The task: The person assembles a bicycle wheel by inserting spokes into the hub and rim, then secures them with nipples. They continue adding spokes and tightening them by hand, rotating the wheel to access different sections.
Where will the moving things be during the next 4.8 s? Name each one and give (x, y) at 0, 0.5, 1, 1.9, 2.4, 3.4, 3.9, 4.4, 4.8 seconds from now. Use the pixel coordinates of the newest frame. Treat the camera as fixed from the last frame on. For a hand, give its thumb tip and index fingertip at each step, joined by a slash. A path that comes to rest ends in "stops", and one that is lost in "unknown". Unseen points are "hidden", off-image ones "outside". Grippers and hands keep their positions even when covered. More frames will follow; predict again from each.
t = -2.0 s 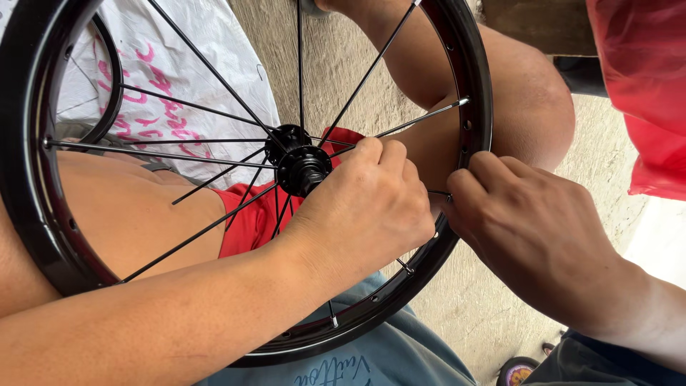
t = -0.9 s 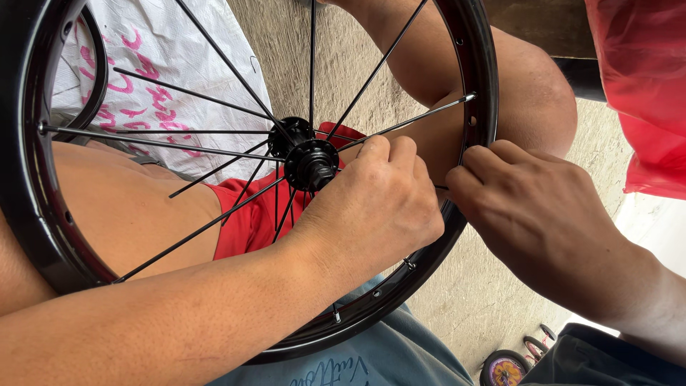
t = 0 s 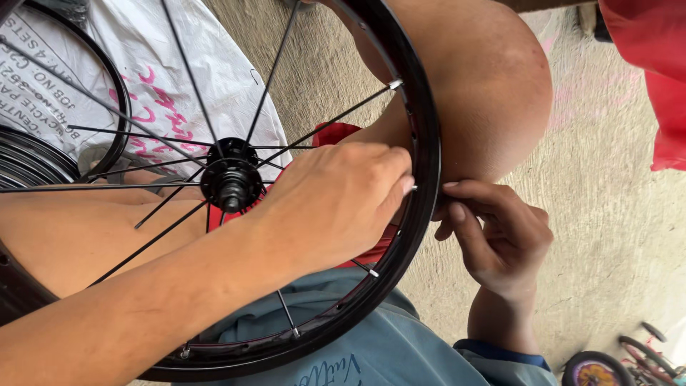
black spoked bicycle wheel: (223, 172) (220, 171) (222, 169) (244, 162) (238, 160) (79, 21) outside outside outside
left hand: (405, 189)/(390, 188) (404, 199)/(389, 188) (412, 186)/(398, 176) outside (231, 259)/(140, 233) outside outside outside outside
right hand: (455, 201)/(454, 187) (455, 195)/(449, 184) (458, 190)/(454, 179) (354, 247)/(383, 232) (366, 259)/(403, 250) outside outside outside outside

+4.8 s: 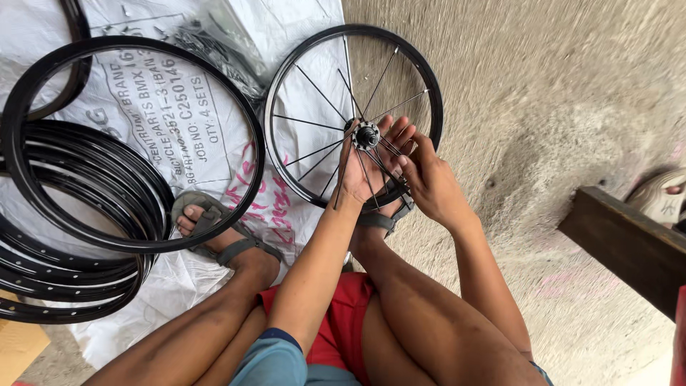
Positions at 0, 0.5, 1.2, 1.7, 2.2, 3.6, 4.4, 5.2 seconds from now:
black spoked bicycle wheel: (358, 123) (359, 121) (368, 113) (380, 67) (379, 73) (379, 69) (378, 70) (360, 309)
left hand: (356, 92)/(407, 82) (359, 125)/(400, 125) (388, 115)/(382, 117) (401, 71)/(402, 65) (377, 93)/(377, 87) (335, 113)/(339, 106) (308, 96)/(294, 98) outside
right hand: (393, 147)/(404, 118) (392, 138)/(391, 136) (397, 121)/(393, 111) (414, 63)/(414, 63) (409, 73)/(409, 69) (325, 107)/(324, 103) unknown

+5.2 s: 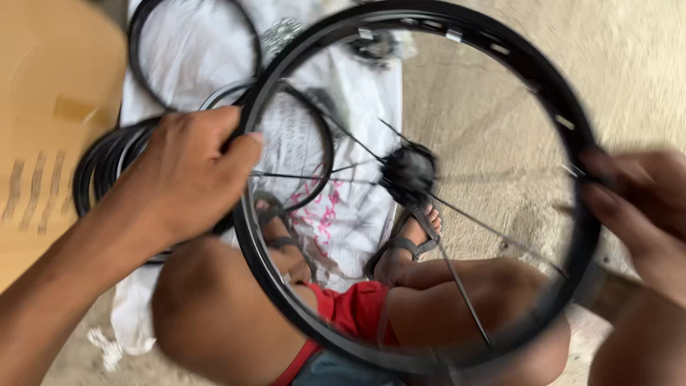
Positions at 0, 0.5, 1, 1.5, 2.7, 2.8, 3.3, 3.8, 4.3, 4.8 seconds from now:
black spoked bicycle wheel: (411, 180) (406, 295) (394, 323) (395, 349) (377, 362) (377, 360) stops
left hand: (257, 138)/(234, 164) (257, 248)/(229, 252) (242, 289)/(210, 296) (239, 355)/(202, 364) outside/(360, 375) outside/(364, 377) outside/(365, 384) outside/(363, 376) (360, 383)/(381, 369) outside/(385, 380)
right hand: (598, 195)/(592, 172) (596, 333)/(593, 308) (595, 350)/(577, 317) (480, 330)/(464, 289) outside/(419, 361) (428, 384)/(422, 346) (424, 382)/(414, 344) outside/(417, 350) outside/(415, 355) outside/(414, 361)

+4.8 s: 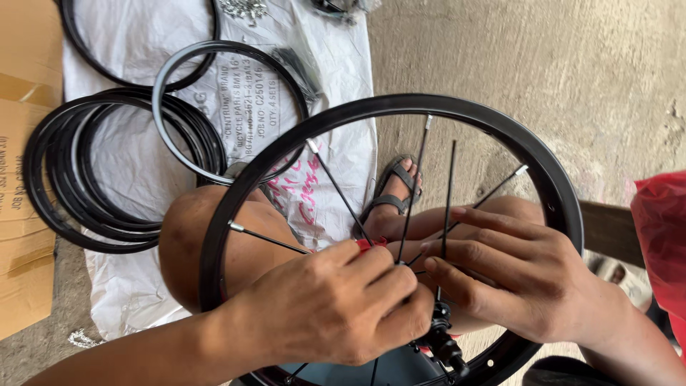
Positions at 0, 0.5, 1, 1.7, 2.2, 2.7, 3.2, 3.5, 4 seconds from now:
left hand: (404, 309)/(406, 290) (369, 304)/(377, 283) (357, 297)/(357, 277) (368, 284)/(372, 248) (412, 253)/(405, 227) (383, 283)/(395, 271) (403, 300)/(411, 281) (413, 281)/(414, 273) (419, 253)/(416, 248)
right hand: (448, 301)/(432, 266) (423, 304)/(428, 277) (451, 320)/(438, 276) (438, 305)/(434, 261) (440, 281)/(436, 249) (451, 292)/(439, 255) (443, 305)/(433, 263) (441, 313)/(436, 265) (445, 280)/(435, 256)

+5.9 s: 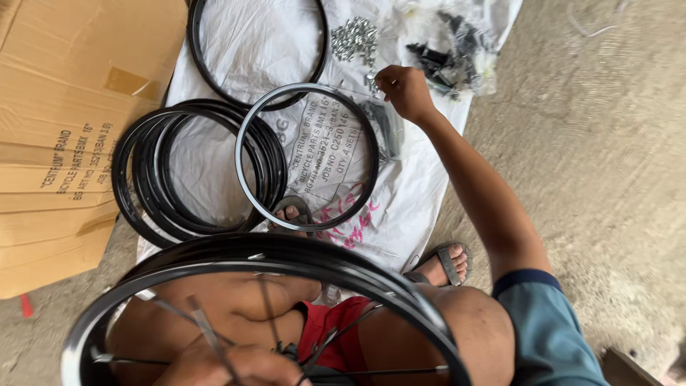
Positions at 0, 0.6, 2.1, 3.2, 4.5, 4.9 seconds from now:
silver spoke nipple: (375, 81) (493, 265) hidden (552, 382) outside outside
right hand: (366, 72)/(363, 69) (506, 266)/(502, 253) outside outside outside outside/(518, 385)

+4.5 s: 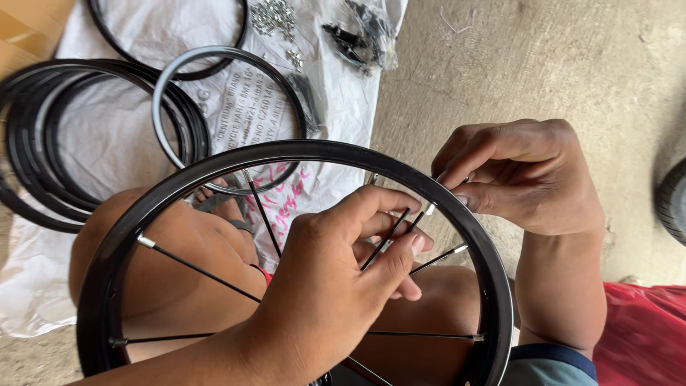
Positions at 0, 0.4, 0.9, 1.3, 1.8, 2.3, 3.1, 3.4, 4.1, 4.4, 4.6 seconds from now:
black spoked bicycle wheel: (300, 335) (301, 339) (301, 339) (302, 338) (304, 339) (309, 344) (310, 345) stops
silver spoke nipple: (430, 209) (423, 209) (423, 208) (425, 209) (422, 213) (420, 212) (420, 215) (418, 215) (419, 220) (421, 221) hidden
left hand: (424, 242)/(421, 214) (421, 242)/(416, 227) (420, 238)/(419, 226) (424, 239)/(421, 228) (427, 236)/(422, 228) (430, 224)/(424, 232) (425, 232)/(419, 239) (423, 224)/(418, 248) (429, 229)/(419, 243) (427, 220)/(424, 243) (427, 229)/(426, 248)
right hand: (462, 203)/(451, 186) (452, 203)/(435, 189) (446, 203)/(431, 194) (450, 209)/(436, 196) (448, 213)/(434, 201) (446, 216)/(432, 199) (447, 218)/(433, 202) stops

